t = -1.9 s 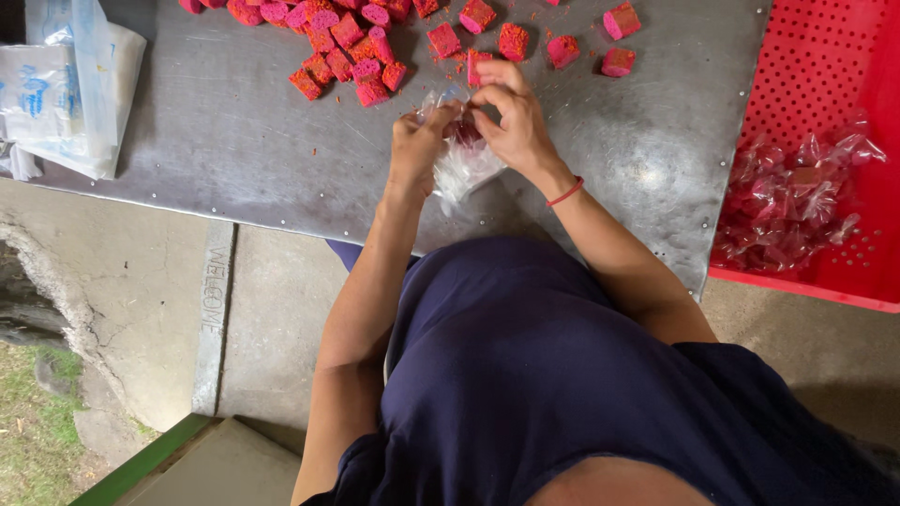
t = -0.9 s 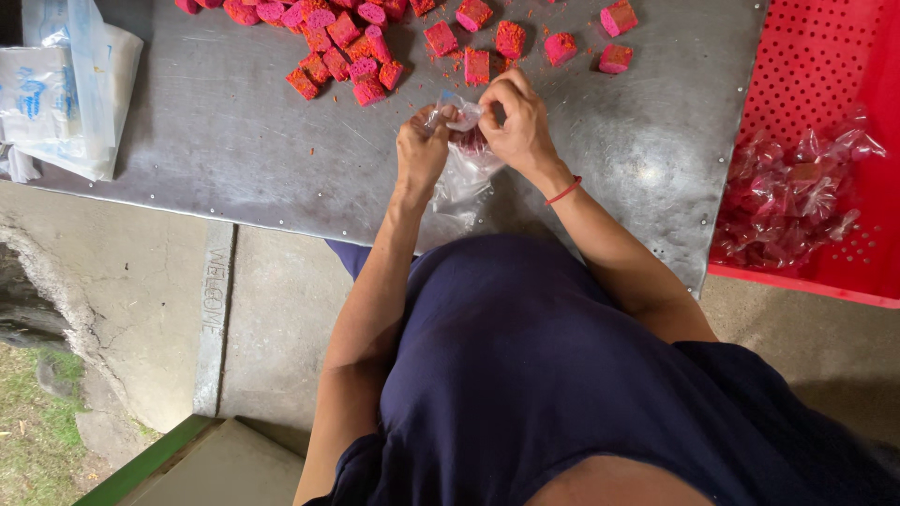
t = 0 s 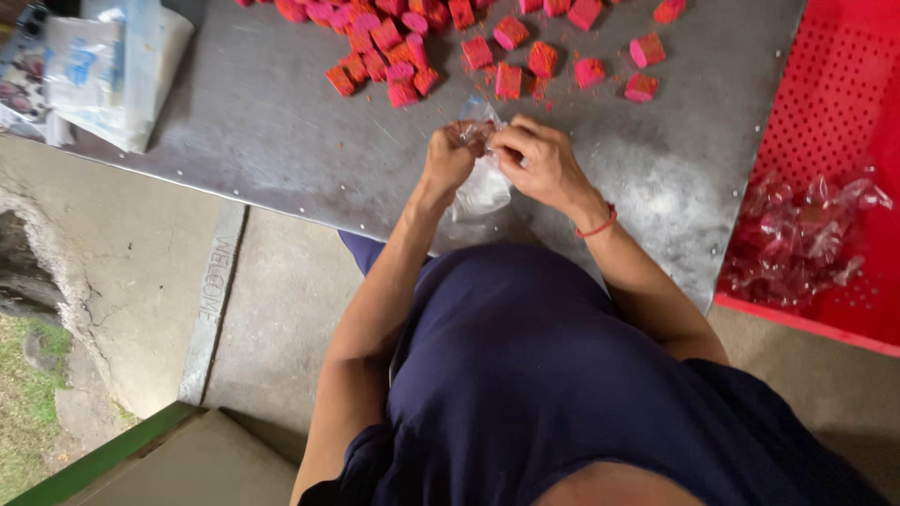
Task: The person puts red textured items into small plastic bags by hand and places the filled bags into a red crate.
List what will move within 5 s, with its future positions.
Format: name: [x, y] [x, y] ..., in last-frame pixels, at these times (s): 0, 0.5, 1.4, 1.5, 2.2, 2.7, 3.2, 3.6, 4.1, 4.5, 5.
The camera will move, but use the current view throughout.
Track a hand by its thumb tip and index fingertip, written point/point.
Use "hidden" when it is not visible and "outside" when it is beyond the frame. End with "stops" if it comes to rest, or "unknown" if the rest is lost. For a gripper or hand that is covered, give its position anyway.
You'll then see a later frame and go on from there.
small clear plastic bag: [481, 138] [495, 125] [519, 156] [514, 161] [530, 124] [522, 152] [533, 205] [575, 156] [519, 90] [526, 168] [520, 142]
left hand: [486, 132]/[495, 129] [473, 105]/[492, 102] [525, 162]/[525, 124] [518, 153]/[518, 127] [535, 125]/[539, 96] [549, 135]/[547, 89] [553, 185]/[553, 162] [535, 173]/[538, 145] [506, 73]/[512, 55] [511, 146]/[527, 151] [528, 127]/[525, 108]
right hand: [503, 143]/[502, 138] [530, 123]/[533, 113] [556, 110]/[542, 99] [562, 107]/[548, 93] [572, 83]/[581, 84] [591, 60]/[594, 69] [581, 173]/[583, 151] [640, 156]/[621, 163] [586, 82]/[587, 87] [527, 129]/[522, 121] [546, 125]/[536, 116]

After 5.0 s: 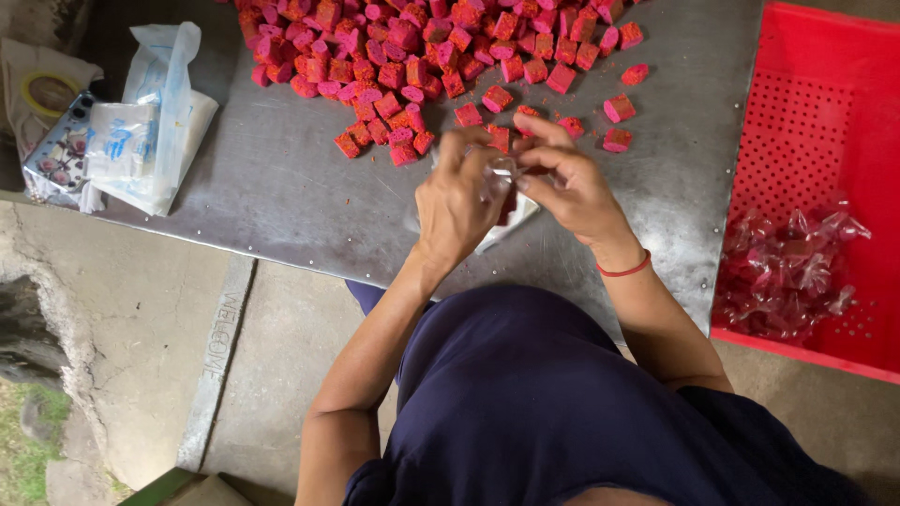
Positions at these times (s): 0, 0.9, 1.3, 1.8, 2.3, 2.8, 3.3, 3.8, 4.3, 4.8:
small clear plastic bag: [503, 190] [709, 225] [797, 264] hidden hidden hidden hidden hidden hidden hidden
small clear plastic bag: hidden [541, 240] [527, 228] [562, 231] [544, 221] [519, 220] [470, 226] [453, 207] [504, 200] [524, 187]
handful of red textured pieces: hidden hidden hidden hidden hidden [637, 132] [627, 123] [580, 155] [560, 202] [556, 203]
left hand: [509, 176]/[504, 160] [558, 217]/[552, 174] [540, 203]/[530, 198] [556, 182]/[552, 174] [528, 194]/[530, 200] [530, 217]/[530, 224] [470, 238]/[496, 218] [481, 229]/[480, 187] [528, 206]/[525, 161] [528, 208]/[535, 167]
right hand: [526, 174]/[516, 167] [758, 240]/[746, 231] [814, 273]/[800, 261] [603, 189]/[590, 196] [593, 184]/[609, 179] [540, 222]/[546, 218] [624, 95]/[641, 73] [563, 159]/[579, 142] [566, 163]/[548, 176] [552, 181]/[543, 176]

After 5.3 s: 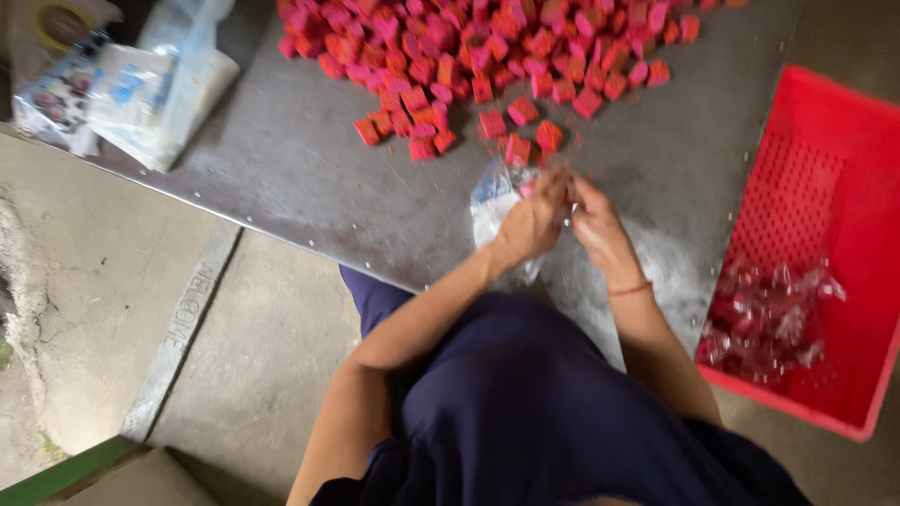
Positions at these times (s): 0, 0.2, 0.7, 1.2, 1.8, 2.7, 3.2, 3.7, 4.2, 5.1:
small clear plastic bag: [548, 197] [562, 173] [545, 184] [523, 184] [542, 247] [536, 225] [556, 246] [590, 253] [771, 325] hidden
small clear plastic bag: hidden hidden hidden hidden hidden hidden hidden hidden [563, 280] [545, 246]
handful of red textured pieces: [551, 190] [552, 175] [545, 190] [525, 192] [547, 259] [539, 234] [562, 251] [601, 254] hidden hidden
left hand: [553, 218]/[569, 178] [544, 192]/[561, 146] [517, 162]/[532, 150] [520, 167]/[532, 180] [531, 238]/[543, 235] [544, 212]/[550, 210] [568, 233]/[565, 234] [592, 252]/[594, 251] [592, 253]/[596, 232] [552, 241]/[545, 245]
right hand: [568, 208]/[560, 175] [610, 196]/[588, 164] [583, 175]/[582, 183] [549, 198]/[550, 190] [548, 220]/[541, 211] [554, 224]/[551, 210] [580, 235]/[579, 224] [618, 249]/[621, 244] [789, 343]/[778, 331] [604, 231]/[627, 224]

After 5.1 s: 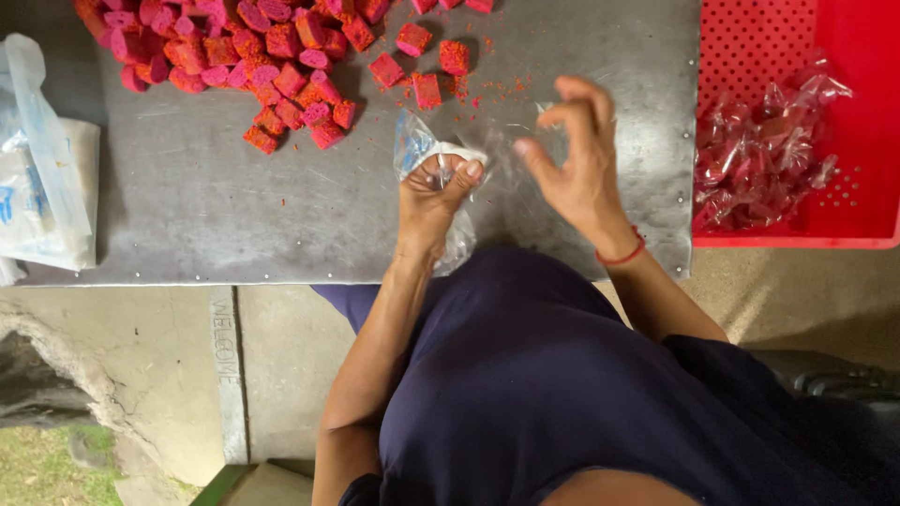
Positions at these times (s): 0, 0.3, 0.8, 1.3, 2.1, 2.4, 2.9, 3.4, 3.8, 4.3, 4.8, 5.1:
small clear plastic bag: [471, 176] [412, 164] [304, 179] [313, 101] [380, 85] [390, 89] [388, 82] [409, 92] [422, 99] [427, 94] [402, 86] [393, 34]
handful of red textured pieces: [420, 65] [420, 65] [403, 71] [431, 45] [455, 61] [470, 66] [453, 118] [443, 94] [445, 100] [425, 91] [409, 117] [389, 32]
left hand: [476, 168]/[471, 173] [429, 187]/[432, 195] [338, 208]/[330, 200] [353, 80]/[358, 67] [438, 95]/[435, 81] [384, 103]/[397, 91] [426, 107]/[416, 60] [428, 123]/[412, 58] [423, 113]/[410, 54] [432, 100]/[418, 49] [385, 84]/[357, 40] [374, 102]/[367, 93]
right hand: [524, 137]/[547, 117] [473, 147]/[480, 145] [399, 90]/[386, 55] outside [430, 76]/[433, 58] [451, 76]/[452, 57] [444, 91]/[426, 81] [457, 66]/[434, 82] [443, 104]/[446, 103] [442, 105]/[416, 83] [435, 72]/[435, 83] [459, 57]/[459, 61]

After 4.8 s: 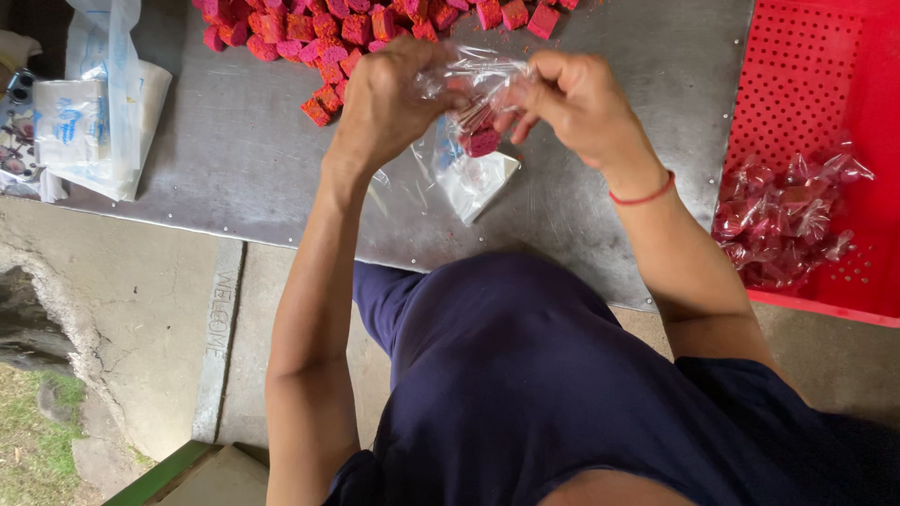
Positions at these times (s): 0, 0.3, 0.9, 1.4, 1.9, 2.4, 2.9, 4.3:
small clear plastic bag: [478, 101] [494, 51] [494, 158] [497, 143] [508, 136] [549, 149] [841, 254] hidden
small clear plastic bag: hidden hidden hidden hidden hidden hidden [530, 153] [413, 150]
handful of red textured pieces: [480, 129] [494, 48] [499, 165] [499, 157] [512, 139] [551, 155] [852, 258] hidden
left hand: [463, 97]/[448, 53] [460, 107]/[455, 99] [480, 142]/[488, 147] [493, 133]/[493, 115] [492, 127]/[503, 126] [520, 121]/[522, 125] [548, 157]/[543, 122] [435, 178]/[440, 175]
right hand: [511, 93]/[508, 104] [551, 80]/[548, 84] [500, 128]/[494, 124] [519, 133]/[496, 116] [529, 116]/[526, 113] [586, 153]/[589, 148] [774, 247]/[776, 245] [580, 8]/outside

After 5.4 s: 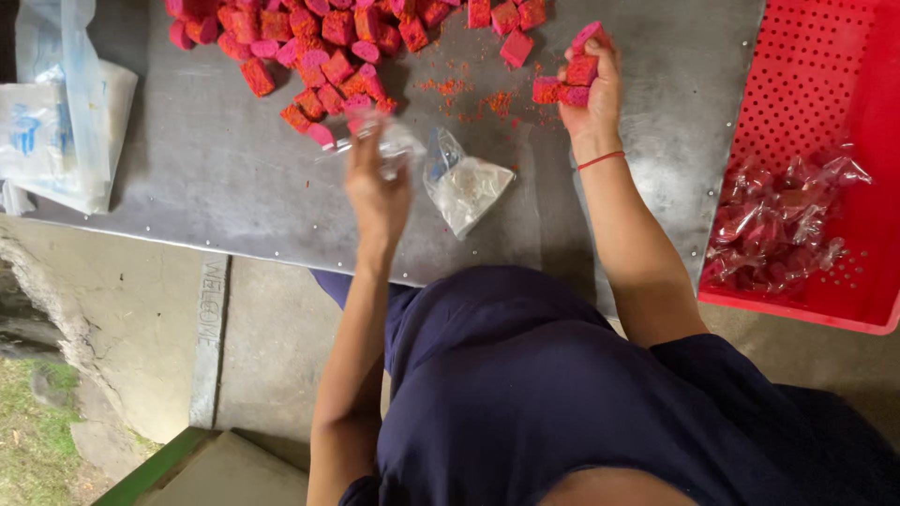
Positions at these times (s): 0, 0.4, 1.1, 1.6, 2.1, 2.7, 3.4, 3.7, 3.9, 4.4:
small clear plastic bag: [382, 143] [440, 91] [467, 97] [438, 105] [452, 102] [438, 192] [475, 203] [500, 194] [526, 200] [838, 263]
handful of red textured pieces: [574, 73] [525, 88] [469, 97] [443, 128] [453, 112] [438, 200] [477, 209] [501, 200] [526, 202] [836, 262]
left hand: [402, 161]/[382, 124] [487, 127]/[476, 76] [485, 101]/[471, 56] [442, 99]/[437, 20] [425, 88]/[422, 68] [436, 162]/[442, 173] [471, 178]/[479, 182] [486, 177]/[495, 170] [514, 173]/[511, 177] [516, 177]/[514, 159]
right hand: [592, 43]/[597, 35] [552, 50]/[530, 53] [470, 73]/[468, 67] [495, 103]/[455, 77] [488, 65]/[490, 69] [454, 200]/[451, 194] [493, 187]/[475, 182] [513, 186]/[516, 176] [552, 198]/[556, 192] [818, 286]/[840, 270]

